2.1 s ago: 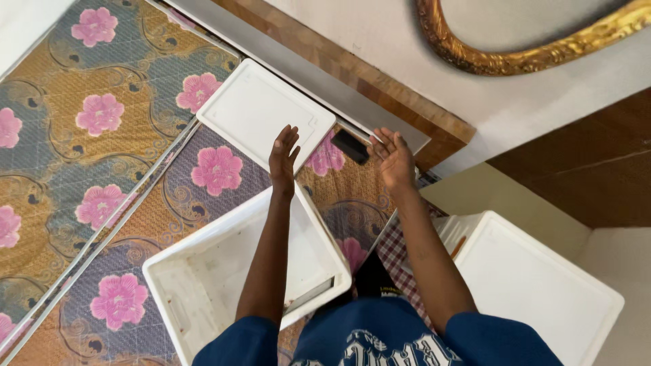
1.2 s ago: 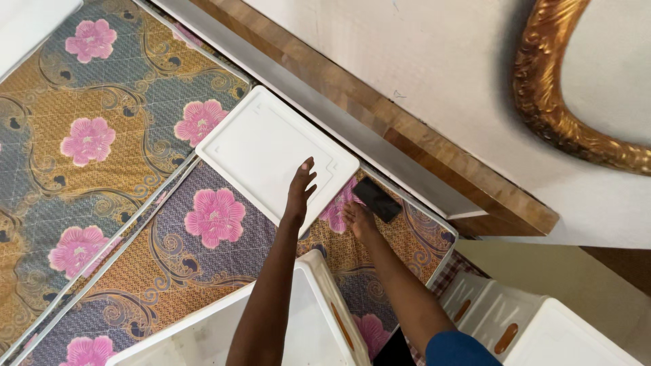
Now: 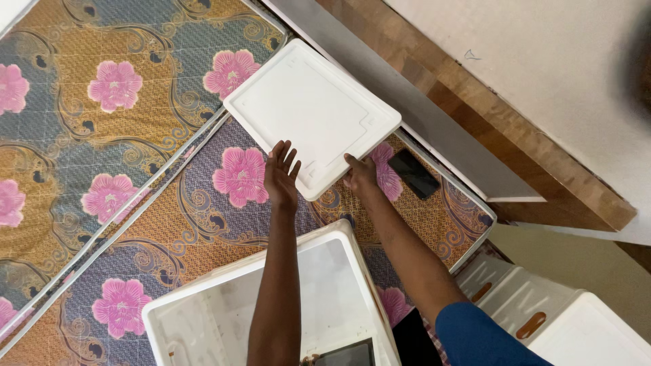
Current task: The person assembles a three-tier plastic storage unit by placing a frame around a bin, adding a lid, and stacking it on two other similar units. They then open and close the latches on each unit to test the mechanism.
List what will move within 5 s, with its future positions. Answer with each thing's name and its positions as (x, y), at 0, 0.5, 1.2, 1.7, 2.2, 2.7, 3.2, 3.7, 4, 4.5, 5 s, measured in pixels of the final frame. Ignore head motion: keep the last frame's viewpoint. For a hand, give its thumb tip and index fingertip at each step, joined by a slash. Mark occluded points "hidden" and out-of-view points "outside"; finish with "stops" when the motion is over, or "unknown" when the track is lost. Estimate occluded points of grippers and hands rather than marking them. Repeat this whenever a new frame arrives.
white plastic lid: (311, 117) (300, 123) (258, 180) (241, 223) (273, 270) (307, 326) (277, 342) (278, 345) (275, 349) stops
left hand: (271, 153)/(280, 142) (237, 173)/(236, 163) (207, 226)/(204, 212) (237, 280)/(215, 260) (282, 322)/(251, 300) outside/(233, 354) outside outside outside outside outside
right hand: (344, 152)/(347, 150) (347, 144)/(348, 142) (378, 190)/(370, 171) (397, 233)/(391, 198) (424, 288)/(437, 234) (458, 330)/(462, 278) (418, 323)/(427, 279) (408, 314)/(414, 287) (405, 318)/(416, 292) (407, 325)/(416, 298) (405, 327)/(414, 297)

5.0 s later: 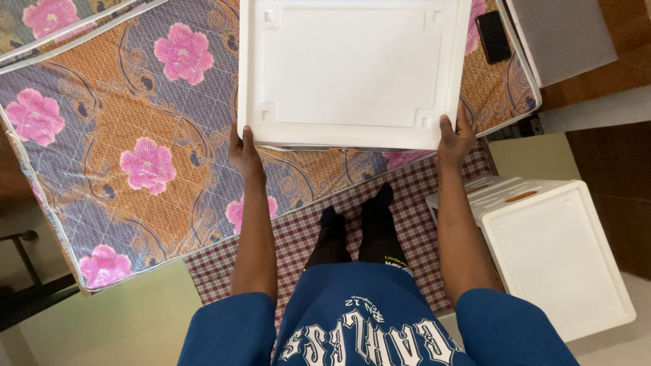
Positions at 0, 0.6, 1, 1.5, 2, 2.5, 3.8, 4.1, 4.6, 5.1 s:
white plastic lid: (351, 66) (348, 68) (345, 71) (344, 66) (338, 64) (340, 72) (336, 80) (336, 80) (335, 76) (330, 96)
left hand: (247, 128)/(239, 117) (248, 130)/(239, 122) (249, 133)/(242, 123) (244, 129)/(237, 119) (243, 130)/(236, 119) (248, 121)/(235, 107) (249, 118)/(240, 102) (250, 118)/(241, 102) (250, 113)/(240, 94) (246, 92)/(236, 71)
right hand: (442, 114)/(457, 98) (436, 115)/(451, 100) (434, 115)/(448, 101) (433, 112)/(446, 99) (428, 106)/(441, 93) (428, 110)/(443, 89) (427, 106)/(434, 90) (425, 107)/(433, 91) (422, 107)/(432, 89) (412, 89)/(425, 62)

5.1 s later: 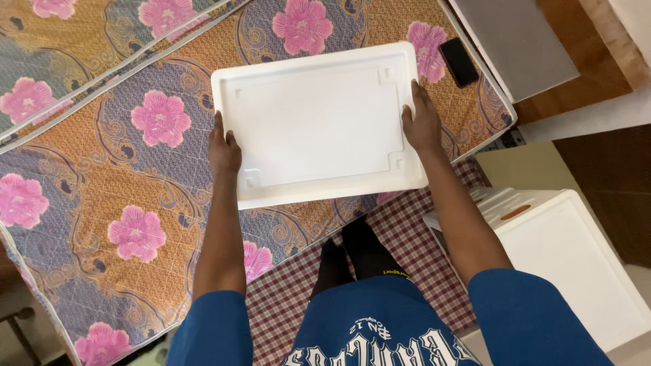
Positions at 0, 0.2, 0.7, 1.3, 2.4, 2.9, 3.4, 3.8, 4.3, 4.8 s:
white plastic lid: (318, 125) (319, 130) (320, 131) (322, 132) (315, 114) (322, 113) (325, 116) (327, 115) (341, 100) (385, 111)
left hand: (229, 131)/(216, 110) (228, 131)/(214, 110) (227, 132)/(215, 111) (311, 98)/(305, 62) (239, 126)/(222, 110) (237, 144)/(228, 132) (232, 144)/(231, 134) (232, 143)/(233, 131) (226, 128)/(232, 105) (237, 111)/(244, 82)
right hand: (405, 108)/(415, 80) (398, 101)/(412, 75) (399, 103)/(411, 77) (360, 91)/(355, 62) (403, 102)/(411, 82) (411, 113)/(419, 102) (415, 110)/(420, 111) (419, 114)/(416, 114) (446, 119)/(448, 116) (506, 157)/(508, 147)

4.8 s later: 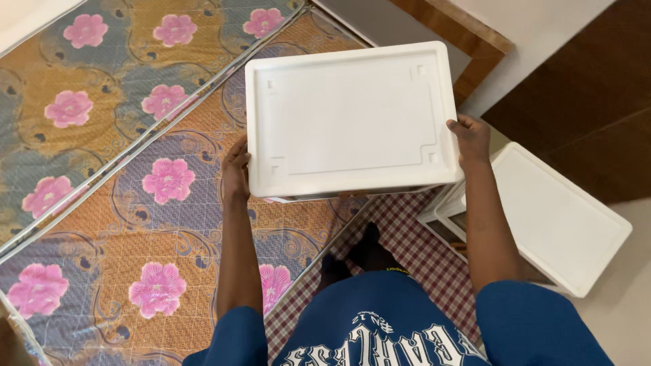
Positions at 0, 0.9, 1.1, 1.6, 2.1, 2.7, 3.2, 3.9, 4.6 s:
white plastic lid: (351, 120) (522, 176) (578, 189) (638, 219) (636, 210) (620, 213) (620, 212) (629, 228) outside
white plastic storage bin with doors: (346, 194) (459, 239) (497, 245) (537, 258) (542, 249) (533, 251) (533, 249) (540, 254) (549, 245)
left hand: (249, 153)/(249, 134) (395, 159)/(406, 135) (447, 165)/(459, 140) (524, 173)/(540, 153) (526, 166)/(547, 148) (511, 173)/(529, 155) (502, 173)/(502, 156) (525, 186)/(511, 185) (545, 192)/(533, 172)
right hand: (448, 122)/(448, 116) (618, 233)/(613, 219) outside outside outside outside outside outside outside

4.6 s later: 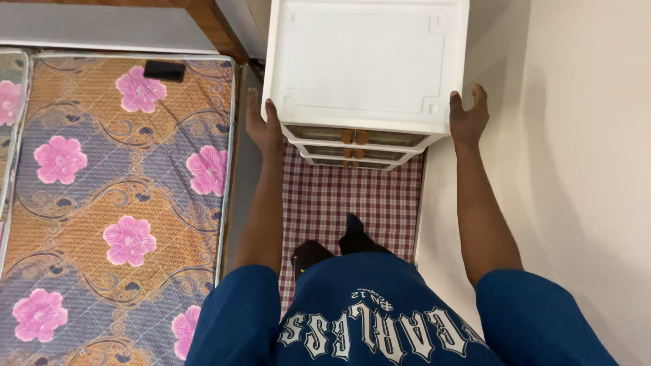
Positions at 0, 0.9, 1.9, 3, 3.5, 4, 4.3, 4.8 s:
left hand: (270, 101)/(254, 90) (242, 206)/(254, 162) (299, 264)/(296, 223) unknown
right hand: (452, 89)/(477, 81) (460, 212)/(483, 172) (473, 246)/(484, 212) (425, 206)/(430, 183) unknown

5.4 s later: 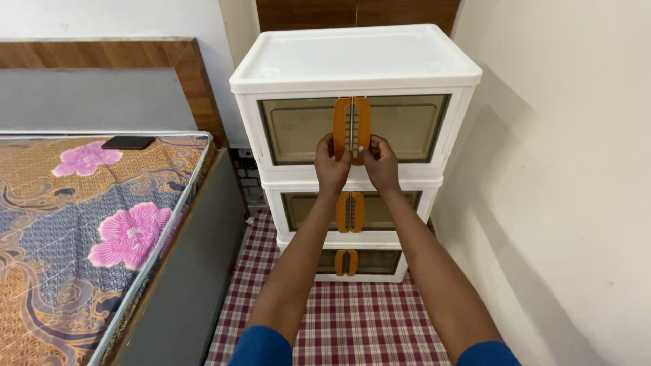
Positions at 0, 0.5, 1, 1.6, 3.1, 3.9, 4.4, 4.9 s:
tinted door with orange handle: (306, 130) (305, 130) (305, 135) (307, 137) (250, 158) (249, 188) stops
tinted door with orange handle: (399, 128) (401, 128) (398, 132) (408, 135) (469, 160) (471, 192) stops
left hand: (349, 149)/(335, 133) (344, 149)/(338, 142) (344, 155)/(336, 154) (342, 167)/(334, 165) (255, 194)/(235, 189) (277, 214)/(265, 224) (334, 226)/(330, 218) (350, 231)/(344, 217)
right hand: (360, 147)/(366, 136) (361, 150)/(366, 150) (360, 155)/(365, 155) (374, 167)/(377, 168) (450, 191)/(462, 193) (411, 216)/(412, 225) (368, 225)/(376, 217) (368, 230)/(370, 219)

